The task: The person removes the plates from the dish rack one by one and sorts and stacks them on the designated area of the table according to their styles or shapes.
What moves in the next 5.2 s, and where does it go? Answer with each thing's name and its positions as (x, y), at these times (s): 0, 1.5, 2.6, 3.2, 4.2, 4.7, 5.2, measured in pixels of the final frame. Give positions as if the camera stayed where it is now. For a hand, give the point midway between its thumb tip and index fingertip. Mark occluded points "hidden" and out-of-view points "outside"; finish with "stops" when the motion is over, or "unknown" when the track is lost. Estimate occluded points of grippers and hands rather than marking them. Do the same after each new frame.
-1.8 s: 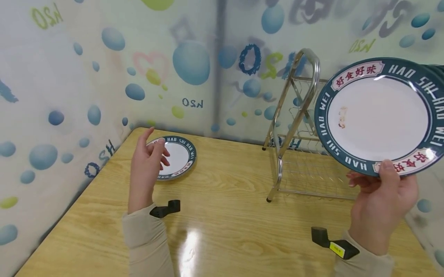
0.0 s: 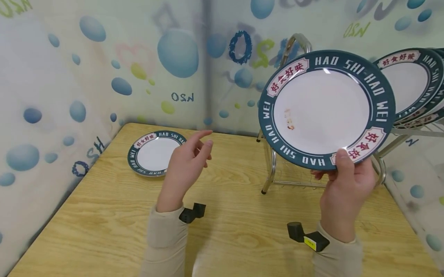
teal-rimmed white plate with a brown stain: (323, 112) (280, 120) (258, 124) (251, 125) (247, 126) (233, 121) (214, 117)
left hand: (208, 137) (226, 144) (222, 142) (214, 137) (208, 132) (195, 130) (180, 128)
right hand: (341, 144) (302, 147) (279, 151) (273, 152) (268, 153) (273, 145) (279, 144)

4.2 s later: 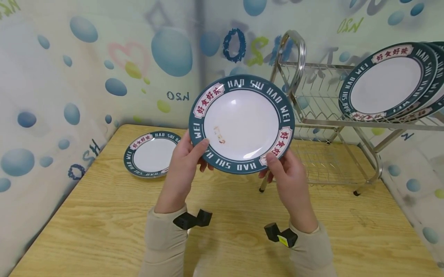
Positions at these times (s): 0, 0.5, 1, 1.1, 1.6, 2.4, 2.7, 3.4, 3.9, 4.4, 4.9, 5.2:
teal-rimmed white plate with a brown stain: (241, 125) (227, 120) (208, 117) (206, 117) (202, 120) (190, 122) (188, 123) (180, 128) (173, 131) (164, 132) (161, 132) (157, 134)
left hand: (202, 132) (189, 130) (174, 129) (173, 129) (169, 129) (160, 130) (159, 131) (154, 135) (148, 138) (139, 138) (136, 139) (132, 142)
right hand: (263, 152) (268, 143) (273, 142) (276, 141) (291, 139) (319, 138) (345, 137) (395, 137) (410, 124) (430, 106) (421, 102) (421, 100)

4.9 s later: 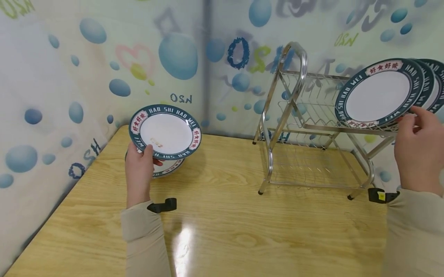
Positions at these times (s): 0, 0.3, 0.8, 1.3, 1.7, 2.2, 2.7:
teal-rimmed white plate with a brown stain: (166, 133) (162, 135) (157, 143) (157, 147) (157, 148) (155, 151) (155, 152)
left hand: (141, 139) (137, 142) (134, 150) (133, 152) (132, 153) (134, 156) (133, 158)
right hand: (410, 112) (410, 110) (397, 117) stops

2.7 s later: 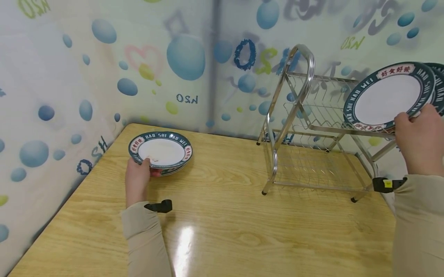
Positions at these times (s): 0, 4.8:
left hand: (140, 156) (163, 132)

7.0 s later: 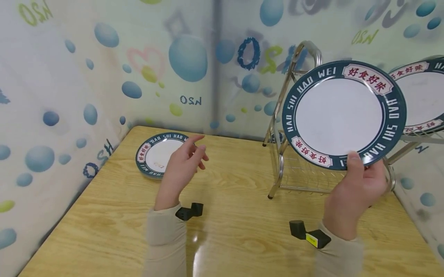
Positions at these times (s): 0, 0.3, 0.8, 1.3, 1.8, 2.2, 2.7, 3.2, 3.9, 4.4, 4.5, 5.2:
clean teal-rimmed white plate: (341, 115) (333, 116) (326, 118) (316, 120) (299, 123) (290, 124) (276, 129) (267, 132) (261, 132) (258, 135) (257, 134) (251, 135)
left hand: (202, 141) (214, 143) (215, 144) (221, 146) (233, 150) (237, 152) (237, 151) (233, 153) (231, 149) (228, 145) (227, 145) (219, 140)
right hand: (355, 145) (348, 146) (344, 146) (334, 146) (321, 146) (313, 146) (299, 147) (289, 147) (281, 148) (276, 149) (275, 149) (271, 153)

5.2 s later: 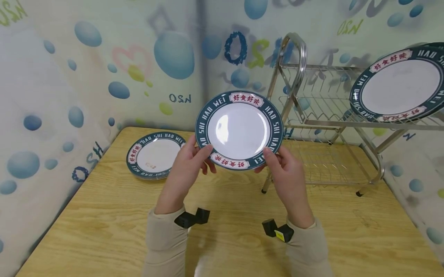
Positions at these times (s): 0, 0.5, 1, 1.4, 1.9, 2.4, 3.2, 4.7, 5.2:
clean teal-rimmed white plate: (239, 131) (237, 131) (235, 132) (232, 134) (232, 135) (230, 135) (228, 138) (220, 145) (219, 150)
left hand: (207, 138) (205, 136) (204, 136) (201, 135) (201, 135) (199, 136) (199, 137) (198, 143) (200, 148)
right hand: (259, 148) (258, 151) (258, 152) (260, 153) (260, 154) (262, 150) (271, 147) (355, 140) (391, 132)

